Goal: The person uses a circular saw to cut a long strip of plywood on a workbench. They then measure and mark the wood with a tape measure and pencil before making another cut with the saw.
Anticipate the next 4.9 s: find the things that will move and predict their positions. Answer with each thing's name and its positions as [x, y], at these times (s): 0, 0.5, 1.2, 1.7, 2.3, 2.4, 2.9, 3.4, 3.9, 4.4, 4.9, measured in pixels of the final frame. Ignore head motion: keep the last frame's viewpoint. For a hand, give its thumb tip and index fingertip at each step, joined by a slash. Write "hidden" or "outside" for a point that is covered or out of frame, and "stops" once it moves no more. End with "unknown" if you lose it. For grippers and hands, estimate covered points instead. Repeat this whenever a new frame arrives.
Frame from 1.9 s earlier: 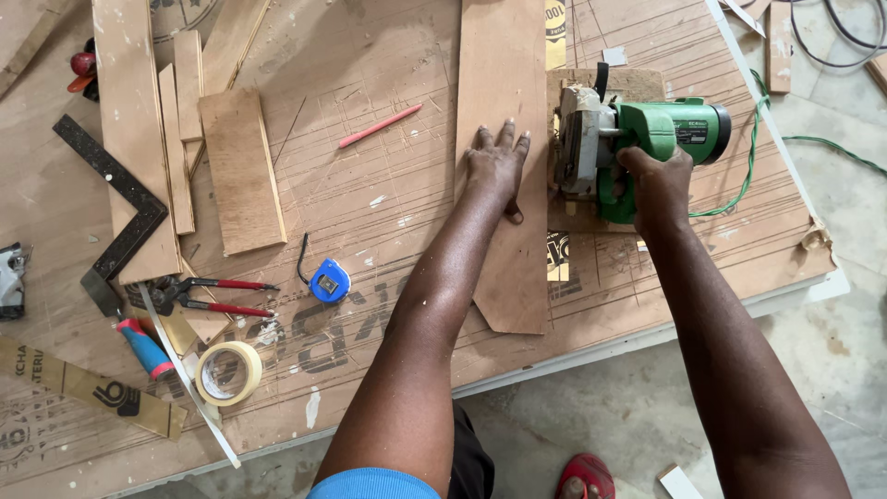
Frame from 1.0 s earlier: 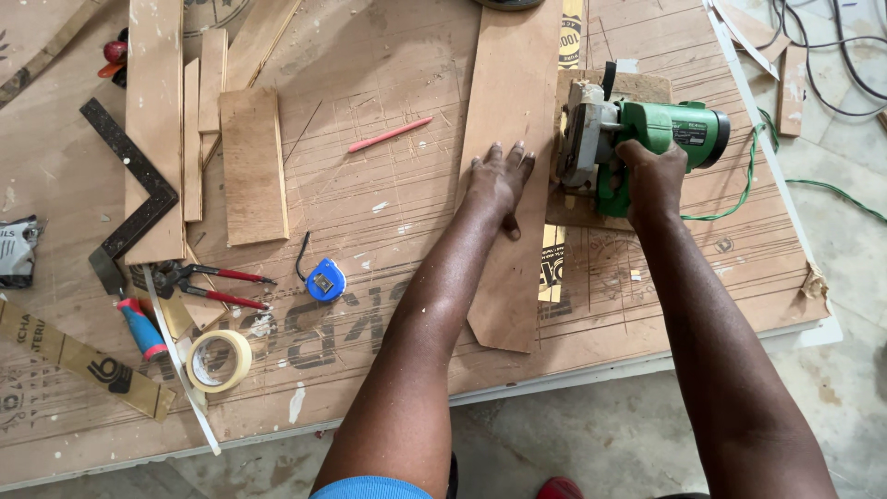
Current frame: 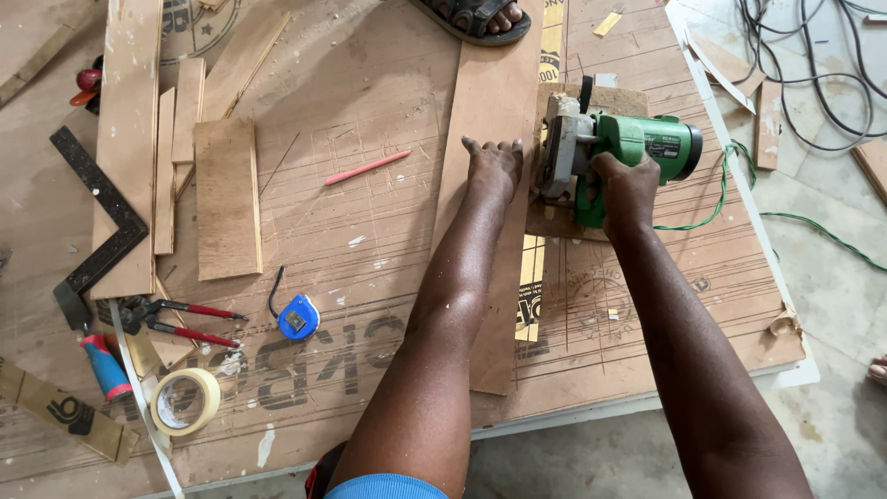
green circular saw: [613, 157] [616, 145] [621, 143] [619, 140] [618, 135] [615, 132] [612, 116] [614, 109] [615, 84] [622, 50] [627, 4]
left hand: [499, 192]/[517, 133] [484, 228]/[516, 156] [489, 246]/[516, 164] [499, 246]/[518, 166] [502, 167]/[533, 89] [502, 172]/[533, 89] [499, 176]/[533, 86] [505, 169]/[525, 88] [509, 157]/[521, 88] [516, 104]/[522, 65] [515, 69]/outside
right hand: [596, 160]/[600, 156] [598, 151]/[601, 149] [601, 147]/[603, 141] [599, 151]/[604, 147] [598, 145]/[604, 143] [597, 143]/[602, 143] [598, 125]/[602, 123] [599, 116]/[603, 111] [599, 92]/[602, 88] [601, 59]/[605, 56] [602, 26]/[606, 26]

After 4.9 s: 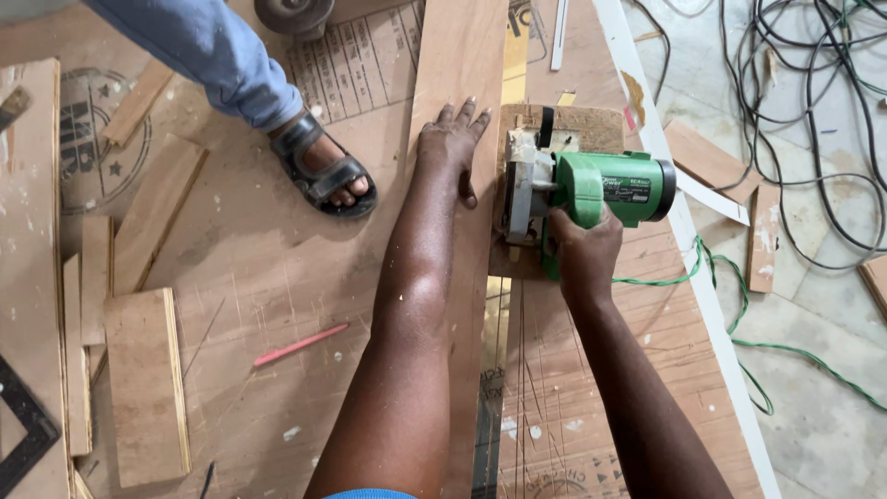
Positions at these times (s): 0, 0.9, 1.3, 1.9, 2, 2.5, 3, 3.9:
green circular saw: [582, 190] [573, 125] [575, 97] [575, 51] [577, 46] [582, 3] outside outside
left hand: [465, 212]/[489, 106] [452, 125]/[484, 66] [449, 106]/[483, 53] [447, 89]/[469, 37] [446, 88]/[472, 31] [450, 56]/[479, 19] [481, 35]/outside [474, 14]/outside
right hand: [554, 210]/[560, 211] [550, 152]/[554, 152] [556, 123]/[560, 121] [556, 72]/[558, 68] [557, 63]/[560, 60] [566, 20]/[567, 14] outside outside

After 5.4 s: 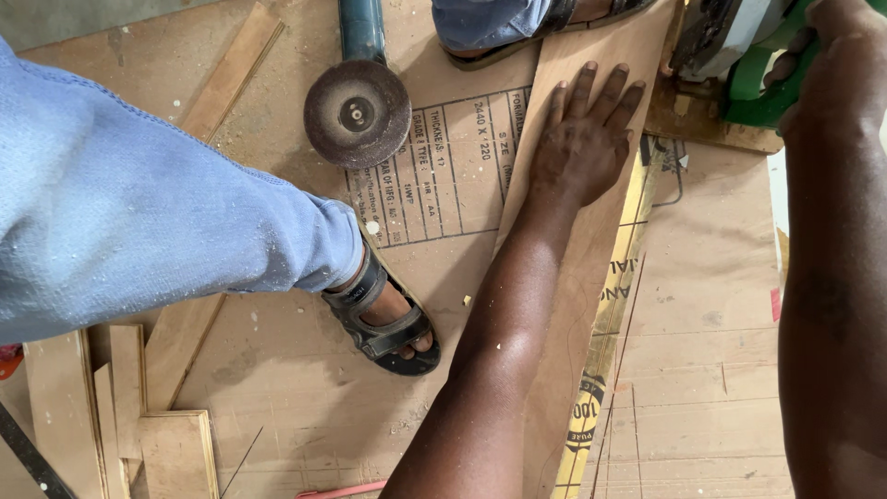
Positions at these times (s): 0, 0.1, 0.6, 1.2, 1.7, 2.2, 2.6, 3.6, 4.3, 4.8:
green circular saw: [741, 62] [741, 58] [738, 47] [745, 25] [758, 19] outside outside outside outside outside
left hand: [630, 132]/[639, 78] [631, 133]/[636, 80] [628, 137]/[633, 82] [623, 143]/[627, 86] [614, 149]/[617, 92] [632, 150]/[620, 91] [534, 487]/[526, 436] outside outside outside
right hand: [816, 20]/[801, 23] [822, 11]/[810, 12] outside/[809, 13] outside outside outside outside outside outside outside

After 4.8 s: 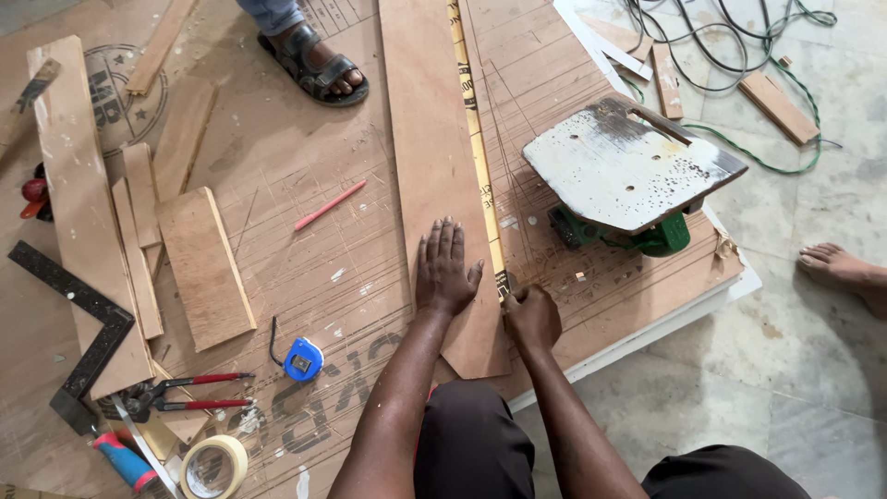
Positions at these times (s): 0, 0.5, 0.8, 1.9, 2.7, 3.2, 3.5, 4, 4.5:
thin yellow-backed offcut strip: [484, 166] [483, 168] [487, 177] [490, 184] [488, 156] [438, 150] [420, 181] [296, 235] [196, 261]
left hand: [480, 261]/[455, 223] [478, 261]/[454, 223] [476, 259]/[452, 222] [498, 271]/[482, 228] [503, 273]/[477, 226] [508, 269]/[479, 223] [495, 253]/[473, 224] [178, 362]/[255, 336] [337, 400]/[317, 387]
right hand: [510, 297]/[514, 301] [508, 296]/[513, 294] [516, 290]/[518, 288] [510, 294]/[516, 298] [526, 281]/[530, 284] [522, 286]/[525, 290] [482, 354]/[487, 357] [372, 459]/[364, 440] [507, 338]/[516, 314]

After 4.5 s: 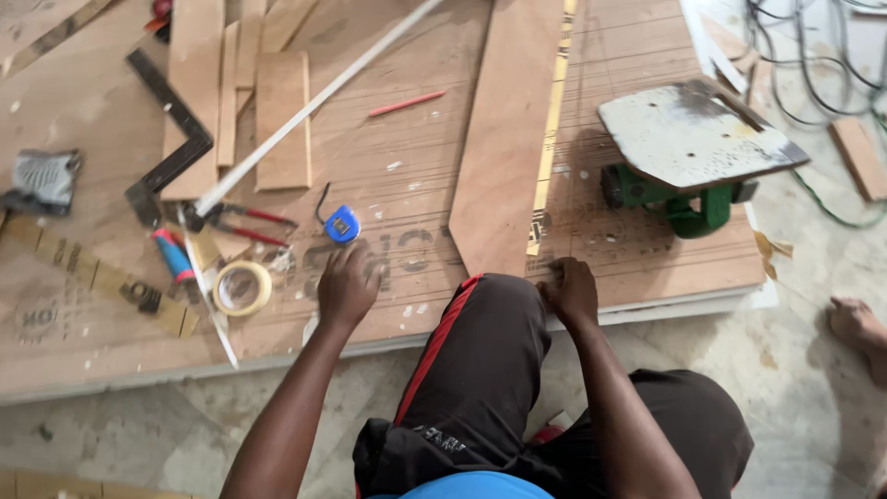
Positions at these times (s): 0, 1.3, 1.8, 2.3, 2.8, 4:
thin yellow-backed offcut strip: [319, 100] [312, 88] [254, 134] outside hidden outside
left hand: [378, 269]/[366, 251] [200, 178]/[192, 178] [135, 258]/[124, 248] outside [157, 329]/[148, 328] [16, 276]/outside
right hand: [540, 284]/[556, 266] [547, 289]/[562, 275] [541, 283]/[558, 271] [546, 281]/[565, 267] [546, 280]/[564, 266] [526, 272]/[549, 248]

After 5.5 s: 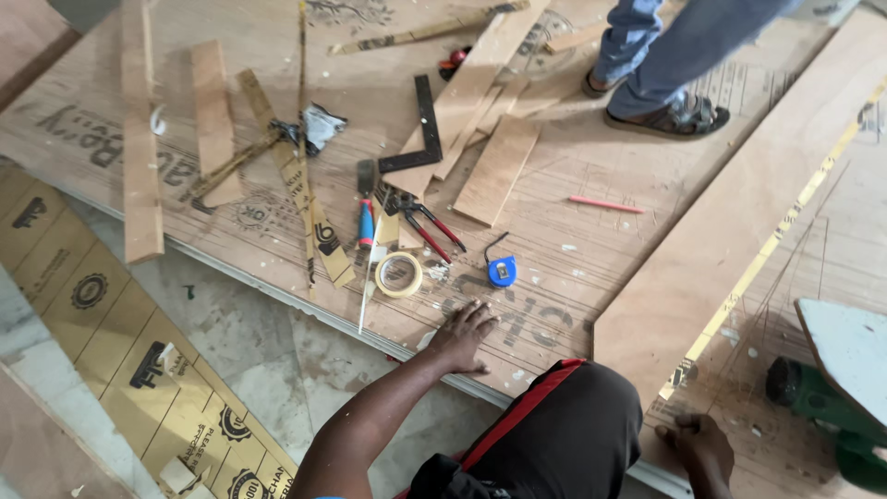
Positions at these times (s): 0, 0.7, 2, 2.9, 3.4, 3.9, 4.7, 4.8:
long plywood plank with pointed end: [741, 222] [741, 222] [741, 222] [741, 222] [741, 222] [741, 222] [687, 259] [691, 262]
left hand: [487, 372]/[496, 314] [472, 379]/[493, 317] [475, 377]/[496, 316] [473, 379]/[495, 315] [471, 374]/[495, 313] [504, 307]/[503, 267] [568, 231]/[578, 202] [579, 229]/[588, 200]
right hand: [657, 425]/[682, 424] [645, 420]/[672, 416] [642, 421]/[654, 420] [650, 416]/[672, 409] [652, 418]/[671, 414] [656, 447]/[678, 442] [594, 415]/[640, 413] [594, 416]/[642, 412]

